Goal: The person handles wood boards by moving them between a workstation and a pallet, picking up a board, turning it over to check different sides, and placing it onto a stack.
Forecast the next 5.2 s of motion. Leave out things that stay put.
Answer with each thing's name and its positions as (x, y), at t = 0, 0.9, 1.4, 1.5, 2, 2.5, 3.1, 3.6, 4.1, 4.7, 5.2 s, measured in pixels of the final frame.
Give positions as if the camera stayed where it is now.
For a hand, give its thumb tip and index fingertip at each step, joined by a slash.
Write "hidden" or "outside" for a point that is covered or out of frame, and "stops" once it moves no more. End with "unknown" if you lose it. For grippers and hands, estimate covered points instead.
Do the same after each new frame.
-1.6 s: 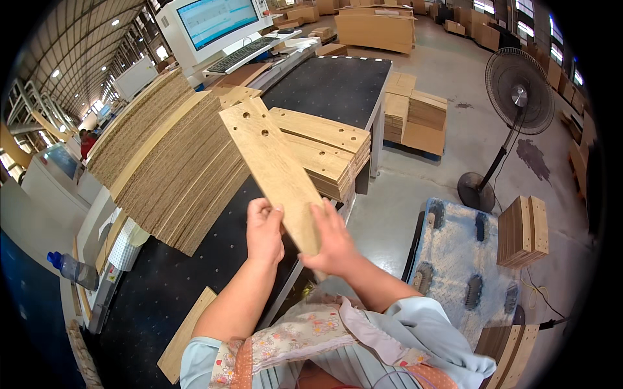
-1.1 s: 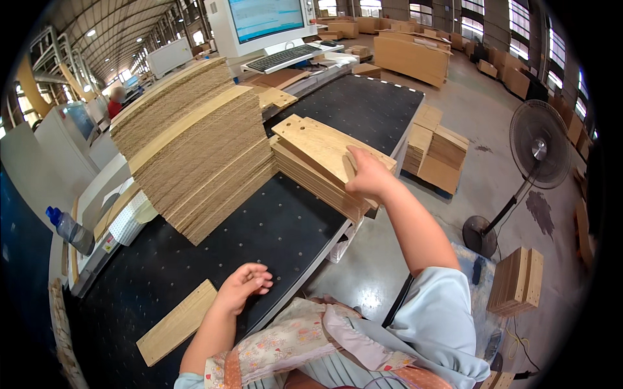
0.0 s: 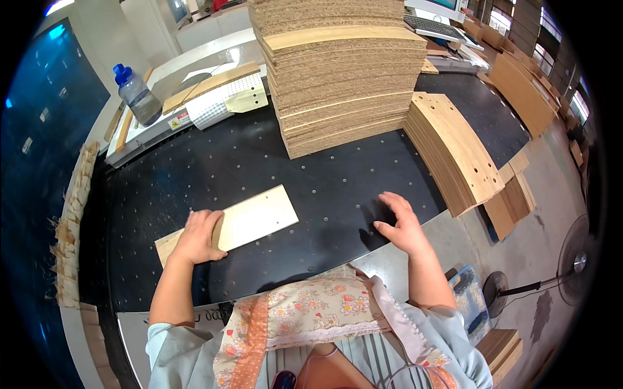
light wood board with drilled holes: (232, 226) (191, 210) (117, 172) (115, 179) (140, 166) (139, 183) (120, 208) (123, 258) (139, 270) (143, 266) (143, 267)
left hand: (221, 254)/(219, 210) (187, 215)/(183, 213) (116, 185)/(114, 180) (117, 187)/(113, 182) (151, 188)/(148, 184) (122, 186)/(129, 176) (136, 200)/(138, 200) (132, 286)/(125, 280) (147, 307)/(139, 301) stops
right hand: (380, 224)/(385, 196) (364, 224)/(365, 211) (362, 226)/(362, 215) (363, 227)/(362, 216) (364, 227)/(363, 217) (364, 228)/(363, 219) (363, 229)/(361, 220) (265, 168)/(265, 167) (248, 98)/(246, 92) (250, 98)/(248, 97) (249, 99)/(247, 98)

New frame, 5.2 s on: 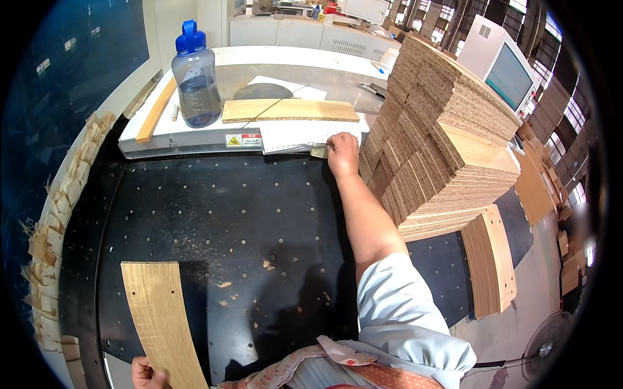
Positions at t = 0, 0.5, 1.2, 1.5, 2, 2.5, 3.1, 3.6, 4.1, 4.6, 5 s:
light wood board with drilled holes: (163, 331) (167, 336) (256, 335) (309, 336) (300, 229) (328, 236) (398, 294) (385, 307) stops
left hand: (164, 371)/(153, 360) (163, 371)/(153, 361) (211, 368)/(219, 373) (278, 357)/(292, 363) (299, 268)/(308, 250) (327, 221)/(339, 217) (386, 299)/(405, 295) (370, 309)/(400, 305) (372, 308)/(401, 304) (380, 309)/(404, 307) (371, 310)/(399, 305)
right hand: (331, 146)/(331, 144) (329, 153)/(331, 150) (404, 325)/(404, 322) (434, 346)/(435, 342) (439, 355)/(441, 352) (438, 358)/(439, 358) (493, 350)/(497, 346) (478, 351)/(480, 349) (478, 350)/(479, 346) (471, 345)/(477, 337) (469, 339)/(471, 330)

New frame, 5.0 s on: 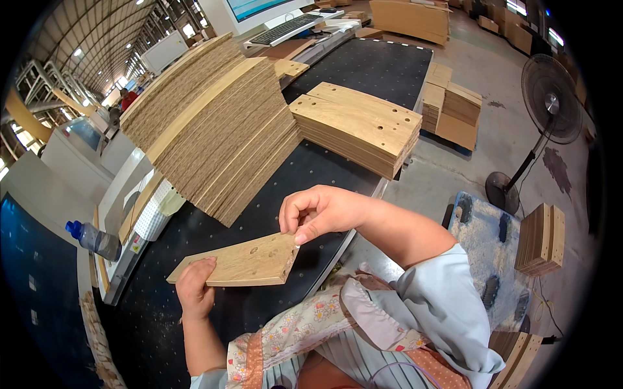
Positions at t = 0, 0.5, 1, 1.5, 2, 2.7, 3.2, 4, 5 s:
light wood board with drilled holes: (349, 124) (349, 124) (349, 124) (349, 124) (349, 124) (349, 124) (349, 124) (360, 137) (452, 247)
light wood board with drilled holes: (239, 264) (232, 249) (342, 90) (358, 103) (351, 102) (374, 105) stops
left hand: (210, 279)/(214, 265) (244, 268)/(245, 251) (283, 254)/(291, 238) (283, 306)/(273, 289) (294, 295)/(285, 279) (335, 214)/(328, 200) (350, 154)/(356, 159) (358, 161)/(364, 168) (390, 176)/(398, 177)
right hand: (301, 243)/(298, 233) (320, 281)/(291, 229) (393, 152)/(395, 113) (390, 126)/(391, 107) (381, 122)/(384, 104) (405, 164)/(406, 147) (403, 162)/(402, 146) (394, 176)/(386, 175) (478, 303)/(480, 283)

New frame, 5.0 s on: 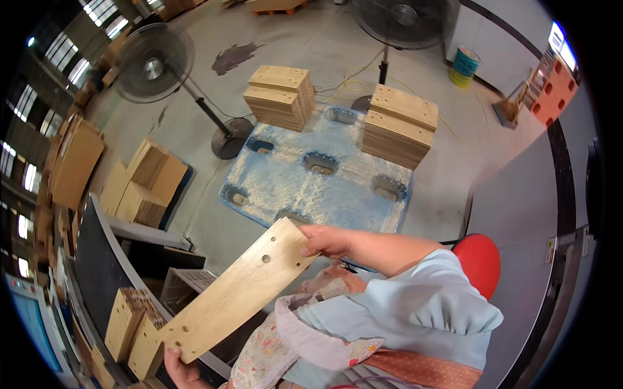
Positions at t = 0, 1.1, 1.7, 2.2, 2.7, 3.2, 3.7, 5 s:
light wood board with drilled holes: (237, 290) (313, 212) (370, 158) (397, 146) (397, 147) (397, 147) (401, 140) (396, 121)
left hand: (172, 347)/(175, 332) (254, 190)/(261, 198) (327, 135)/(328, 138) (365, 123)/(363, 126) (361, 128)/(360, 134) (364, 131)/(362, 134) (373, 127)/(368, 131) (338, 152)/(330, 159)
right hand: (303, 251)/(284, 241) (381, 213)/(376, 218) (422, 167)/(417, 170) (436, 147)/(433, 153) (413, 162)/(412, 169) (417, 164)/(416, 166) (440, 154)/(439, 160) (431, 212)/(425, 219)

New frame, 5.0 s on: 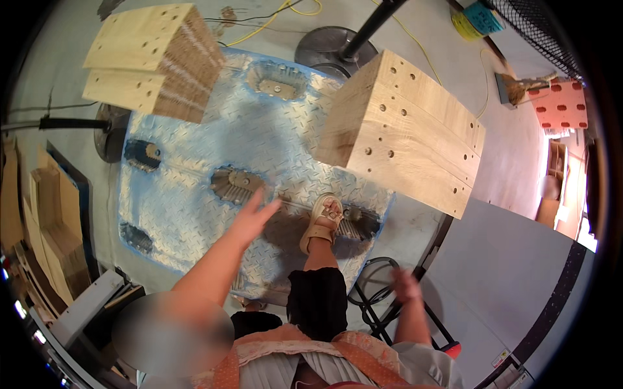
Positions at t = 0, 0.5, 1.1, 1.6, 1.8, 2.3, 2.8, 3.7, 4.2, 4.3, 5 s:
light wood board with drilled holes: hidden hidden outside outside outside outside outside outside outside outside (140, 307)
left hand: (276, 209)/(261, 195) (204, 328)/(199, 319) (184, 351)/(186, 345) unknown
right hand: (410, 273)/(399, 269) (345, 337)/(344, 333) (336, 311)/(336, 305) outside/(193, 382) outside outside outside outside unknown

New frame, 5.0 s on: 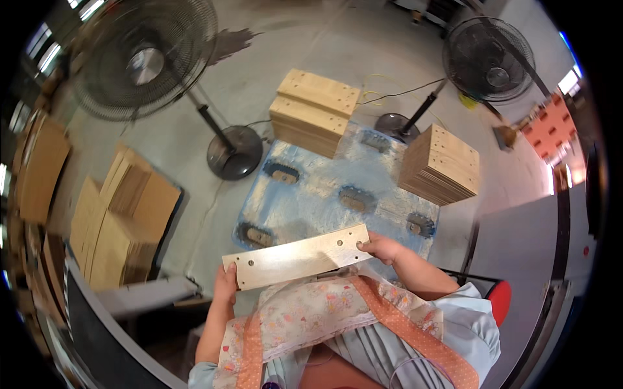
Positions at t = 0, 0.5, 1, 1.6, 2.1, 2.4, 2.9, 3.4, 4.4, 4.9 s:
light wood board with drilled holes: (297, 257) (291, 185) (300, 137) (300, 140) (300, 138) (303, 132) (302, 133) (301, 132) (290, 130) (275, 146)
left hand: (232, 262)/(233, 261) (233, 160)/(237, 163) (263, 111)/(263, 116) (255, 107)/(261, 114) (260, 107)/(262, 111) (263, 109)/(265, 112) (262, 108)/(264, 114) (261, 107)/(263, 112) (264, 87)/(267, 96) (255, 101)/(260, 109)
right hand: (357, 245)/(351, 235) (349, 193)/(350, 188) (343, 141)/(344, 141) (323, 154)/(323, 157) (328, 156)/(325, 155) (352, 139)/(356, 142) (340, 133)/(342, 135) (338, 132)/(341, 135) (336, 118)/(345, 128) (352, 137)/(341, 148)

